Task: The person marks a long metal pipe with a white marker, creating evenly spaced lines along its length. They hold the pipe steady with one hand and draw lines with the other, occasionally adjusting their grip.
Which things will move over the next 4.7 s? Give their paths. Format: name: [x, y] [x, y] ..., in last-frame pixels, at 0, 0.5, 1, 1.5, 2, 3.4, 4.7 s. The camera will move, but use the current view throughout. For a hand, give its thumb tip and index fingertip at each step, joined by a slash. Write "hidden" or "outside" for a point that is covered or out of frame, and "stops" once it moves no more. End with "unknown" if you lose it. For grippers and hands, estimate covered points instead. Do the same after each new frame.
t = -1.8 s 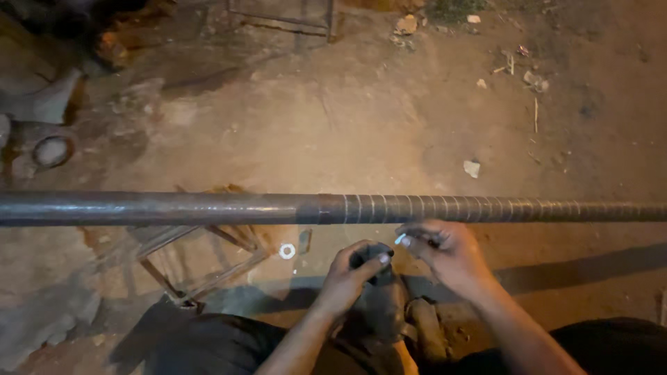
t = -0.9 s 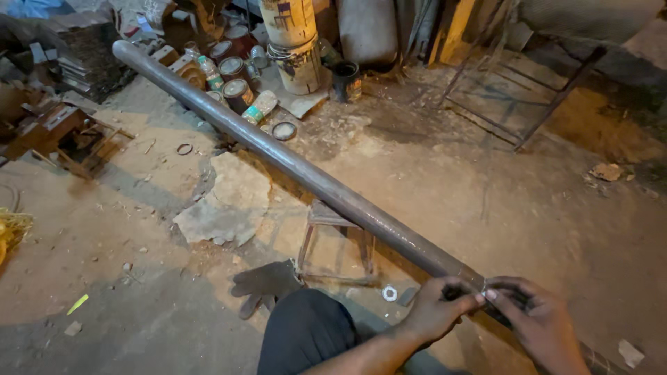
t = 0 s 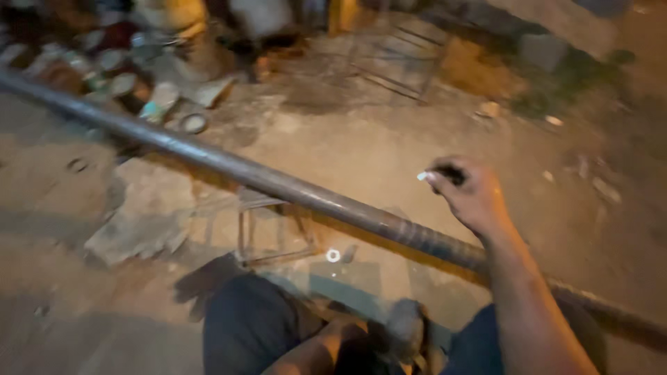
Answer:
long metal pipe: [391, 226] [391, 226] [391, 226] [374, 219] stops
small white chalk marker: [423, 176] [439, 183] [422, 220] [399, 215] [385, 216] stops
left hand: [372, 342]/[365, 331] [359, 365]/[359, 355] [386, 295]/[386, 285] [357, 209]/[347, 206] [346, 213]/[346, 199] [356, 210]/[341, 199] [356, 202]/[339, 200]
right hand: [429, 179]/[429, 174] [441, 186]/[444, 182] [424, 221]/[427, 216] [402, 218]/[402, 211] [388, 217]/[389, 213] [385, 211]/[387, 209] [384, 213]/[384, 209]

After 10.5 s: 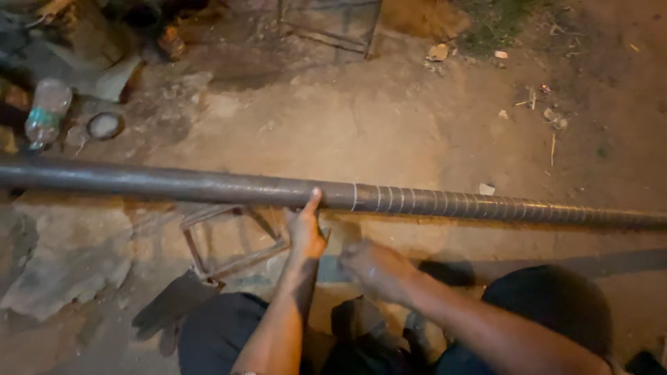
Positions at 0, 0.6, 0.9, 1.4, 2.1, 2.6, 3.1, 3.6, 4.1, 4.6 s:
long metal pipe: [352, 197] [350, 200] [353, 200] [350, 201] [343, 204] [342, 204] [334, 198] stops
left hand: [318, 187]/[299, 180] [312, 220]/[304, 213] [339, 223]/[341, 182] [342, 198]/[345, 181] [342, 212]/[345, 185] [316, 217]/[311, 199] [320, 212]/[327, 177] [321, 215]/[324, 186] [330, 221]/[336, 181] [335, 221]/[340, 182]
right hand: [354, 279]/[343, 269] [354, 258]/[352, 254] [361, 270]/[359, 265] [369, 242]/[366, 241] [350, 245]/[340, 236] [350, 244]/[343, 249] [342, 251]/[342, 244] [337, 311]/[323, 303] [339, 303]/[325, 297] [339, 301]/[324, 294]

